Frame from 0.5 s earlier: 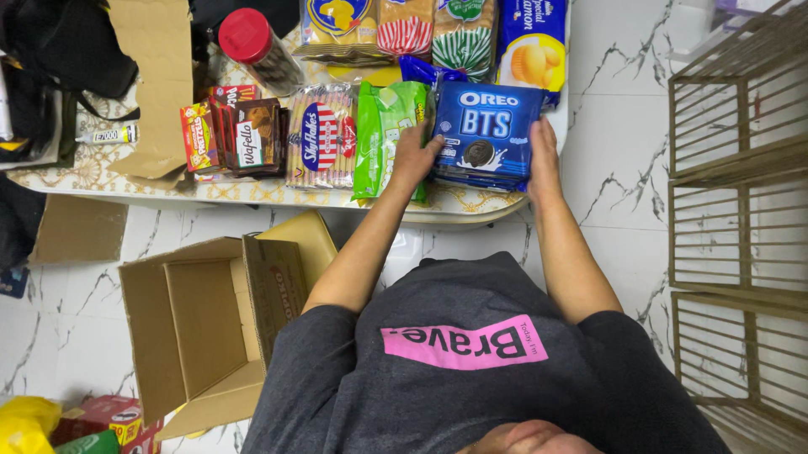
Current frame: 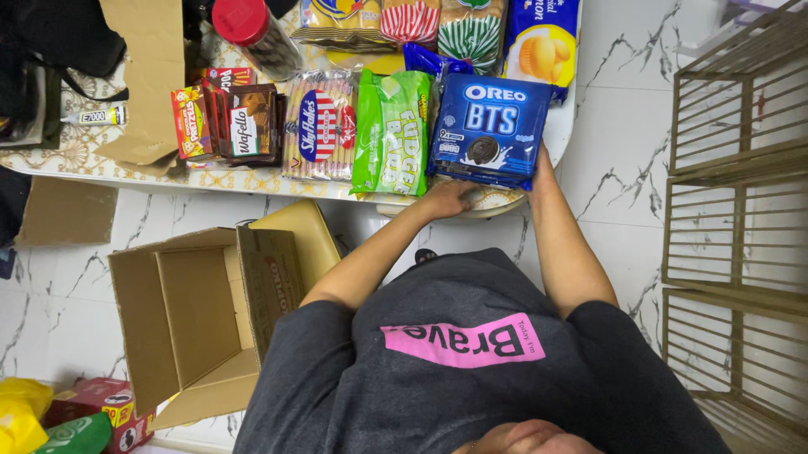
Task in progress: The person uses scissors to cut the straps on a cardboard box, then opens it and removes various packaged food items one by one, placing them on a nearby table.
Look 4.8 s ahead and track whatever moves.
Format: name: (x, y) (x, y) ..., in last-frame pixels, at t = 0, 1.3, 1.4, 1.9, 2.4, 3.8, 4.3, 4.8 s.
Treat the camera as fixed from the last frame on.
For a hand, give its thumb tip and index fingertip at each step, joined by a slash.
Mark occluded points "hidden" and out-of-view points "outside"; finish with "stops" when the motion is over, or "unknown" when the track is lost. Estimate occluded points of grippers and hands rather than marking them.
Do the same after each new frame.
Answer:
blue Oreo BTS pack: (490, 126) (505, 119) stops
small SkyFlakes cracker pack: hidden (247, 321) (272, 306) (264, 292) (157, 279) (322, 126) stops
small SkyFlakes cracker pack: hidden (289, 330) (289, 330) (289, 330) (289, 330) (289, 330) (305, 336) (310, 333)
left hand: (472, 207)/(477, 186) (233, 301)/(225, 297) (258, 305)/(247, 300) (290, 298)/(259, 284) (177, 289)/(139, 272) (199, 261)/(203, 256) (312, 295)/(300, 298) (321, 304)/(314, 302)
right hand: (534, 123)/(513, 122) (255, 306)/(245, 301) (289, 298)/(289, 290) (274, 279)/(267, 266) (235, 242)/(234, 207) (229, 218)/(206, 204) (304, 301)/(303, 291) (297, 292)/(299, 281)

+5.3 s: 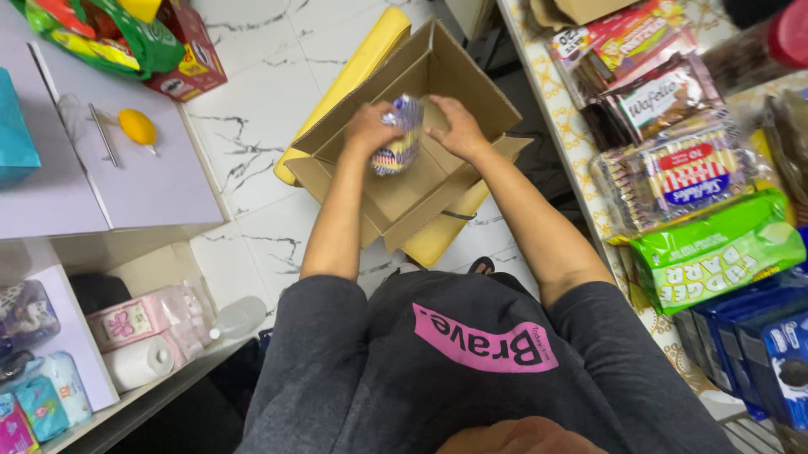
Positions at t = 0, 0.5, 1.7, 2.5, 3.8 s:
blue Oreo BTS pack: (776, 359) (776, 359) (776, 359) outside outside
small SkyFlakes cracker pack: (398, 135) (655, 148) (734, 161) outside outside
left hand: (403, 136)/(394, 111) (590, 143)/(593, 104) (691, 123)/(666, 87) outside outside
right hand: (428, 132)/(435, 98) (640, 152)/(663, 120) (703, 147)/(763, 162) outside outside

